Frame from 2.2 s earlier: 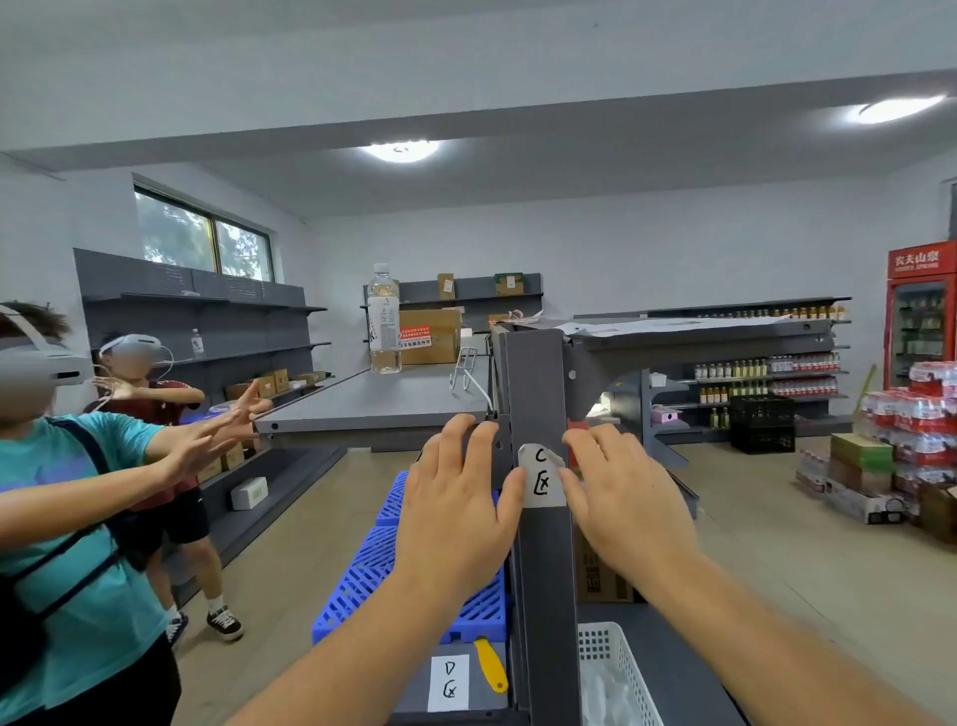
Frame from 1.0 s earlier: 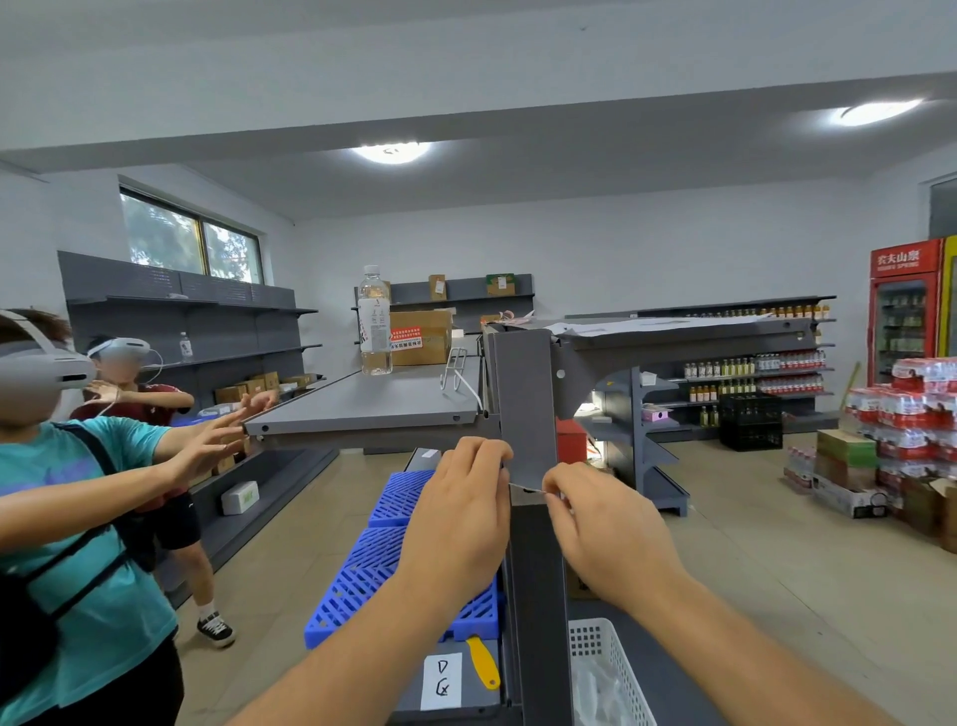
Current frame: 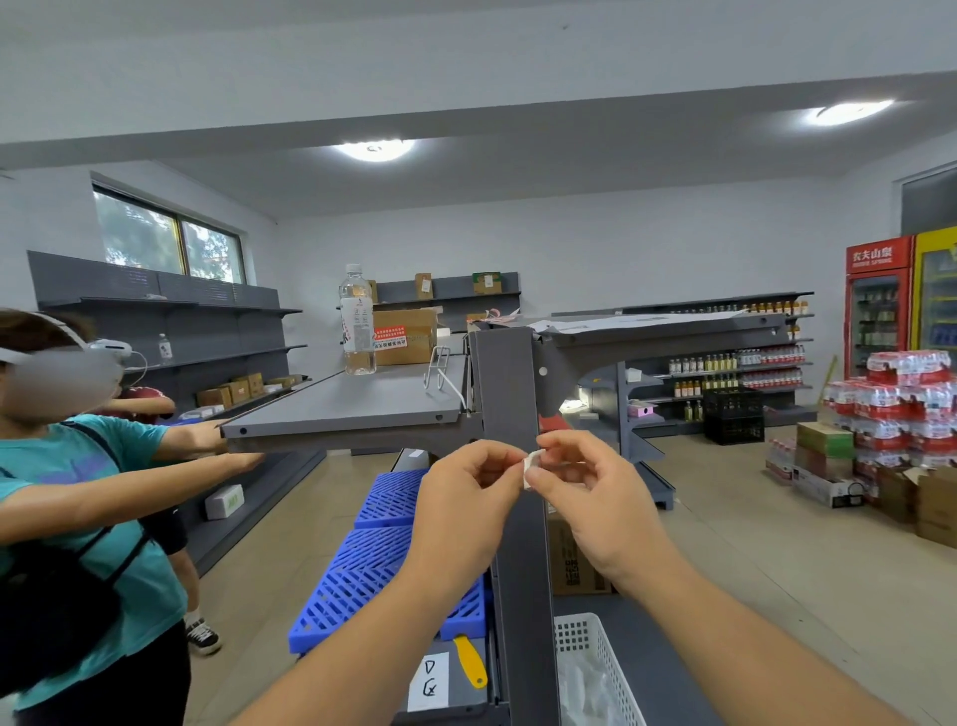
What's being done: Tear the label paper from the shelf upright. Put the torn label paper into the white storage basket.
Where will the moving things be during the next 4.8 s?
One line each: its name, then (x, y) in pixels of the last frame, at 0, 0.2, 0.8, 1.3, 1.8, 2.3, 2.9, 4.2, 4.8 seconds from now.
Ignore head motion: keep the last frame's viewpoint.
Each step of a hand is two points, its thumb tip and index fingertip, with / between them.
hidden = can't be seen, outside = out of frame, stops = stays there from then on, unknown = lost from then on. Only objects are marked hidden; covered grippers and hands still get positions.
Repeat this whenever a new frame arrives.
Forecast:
white paper label marked C: (532, 466) (529, 476) (539, 490) (541, 483) (565, 498) (591, 601) hidden hidden hidden
white paper label marked D: (428, 681) (428, 681) (428, 681) (428, 681) (428, 681) (428, 681) (428, 681) (448, 682) (472, 581)
left hand: (526, 463)/(527, 454) (524, 466)/(534, 460) (544, 488)/(551, 474) (530, 475)/(537, 479) (523, 489)/(538, 492) (441, 540)/(456, 536) (415, 573)/(429, 566) (440, 693)/(442, 696) (467, 594)/(463, 598)
right hand: (530, 470)/(536, 448) (533, 468)/(531, 466) (545, 485)/(529, 486) (536, 497)/(532, 490) (568, 495)/(575, 501) (593, 594)/(602, 601) (592, 611)/(582, 615) (620, 617)/(605, 620) (481, 565)/(466, 609)

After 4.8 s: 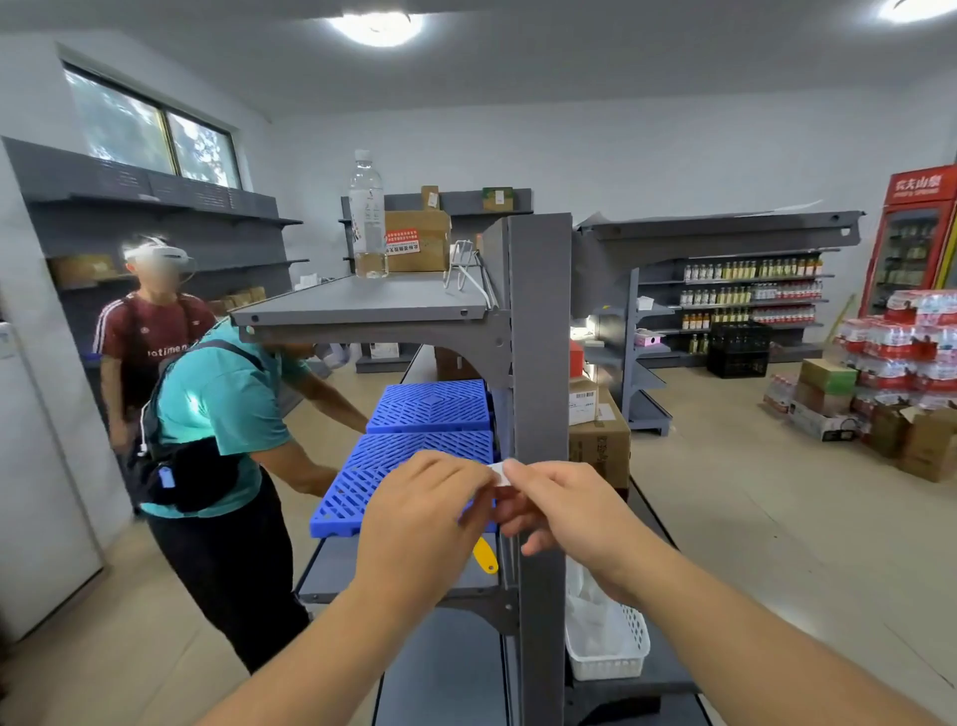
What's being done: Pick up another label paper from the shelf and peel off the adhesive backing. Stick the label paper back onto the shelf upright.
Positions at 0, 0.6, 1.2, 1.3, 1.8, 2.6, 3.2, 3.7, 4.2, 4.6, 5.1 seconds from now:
white paper label marked D: (498, 473) (476, 429) (486, 413) (485, 414) (478, 418) (522, 487) (523, 459) (496, 474) (439, 503) (449, 498) (519, 458)
translucent label backing paper: hidden hidden hidden hidden hidden hidden (563, 471) (635, 549) (590, 588) (591, 593) hidden
left hand: (491, 485)/(486, 490) (476, 440)/(480, 428) (487, 422)/(493, 418) (487, 424)/(493, 418) (480, 425)/(485, 419) (515, 452)/(534, 456) (472, 434)/(491, 443) (436, 454)/(453, 463) (378, 488)/(395, 496) (387, 483)/(410, 494) (460, 443)/(475, 457)
right hand: (507, 459)/(490, 500) (512, 456)/(497, 469) (536, 449)/(526, 451) (534, 449)/(526, 452) (529, 449)/(517, 454) (532, 457)/(522, 466) (594, 480)/(585, 488) (648, 549)/(656, 566) (595, 563)/(606, 581) (595, 549)/(606, 572) (583, 453)/(580, 483)

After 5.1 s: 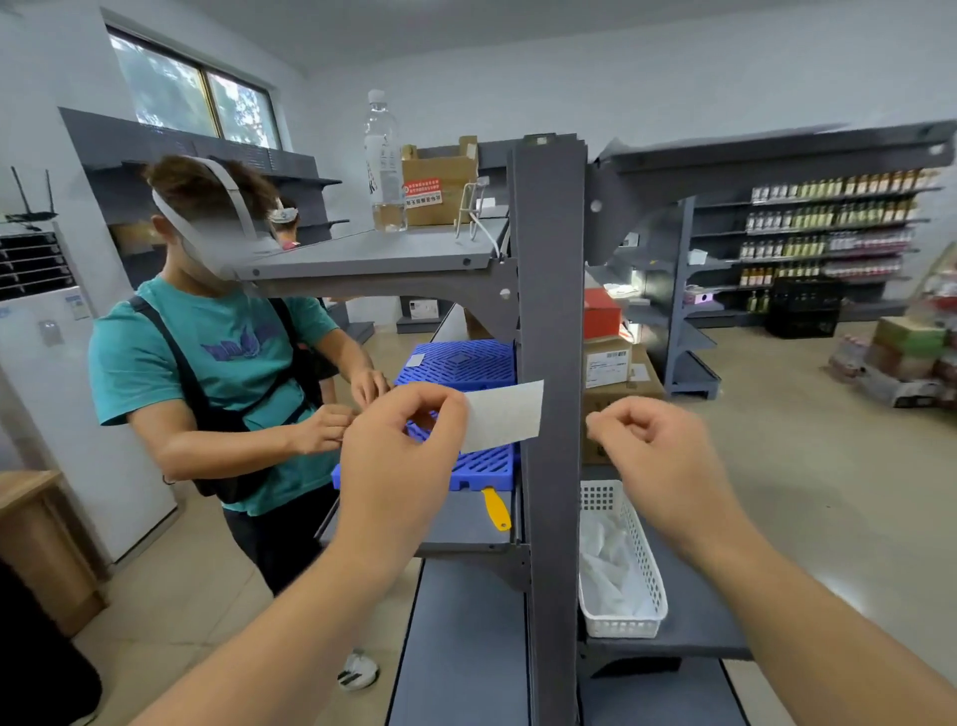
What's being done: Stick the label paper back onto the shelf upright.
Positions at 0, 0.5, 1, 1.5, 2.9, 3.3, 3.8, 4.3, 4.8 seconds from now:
white paper label marked D: (499, 418) (541, 403) (552, 367) (552, 330) stops
left hand: (453, 401)/(468, 416) (550, 434)/(542, 439) (522, 361)/(519, 364) (526, 320)/(528, 343) (529, 312)/(518, 343) (533, 345)/(516, 366) (528, 354)/(515, 363) (538, 288)/(510, 320) (525, 280)/(508, 326)
right hand: (590, 414)/(585, 446) (571, 422)/(583, 452) (586, 375)/(586, 403) (573, 322)/(581, 355) (572, 316)/(576, 353) (567, 360)/(588, 384) (572, 353)/(584, 361) (582, 283)/(585, 297) (585, 284)/(583, 302)

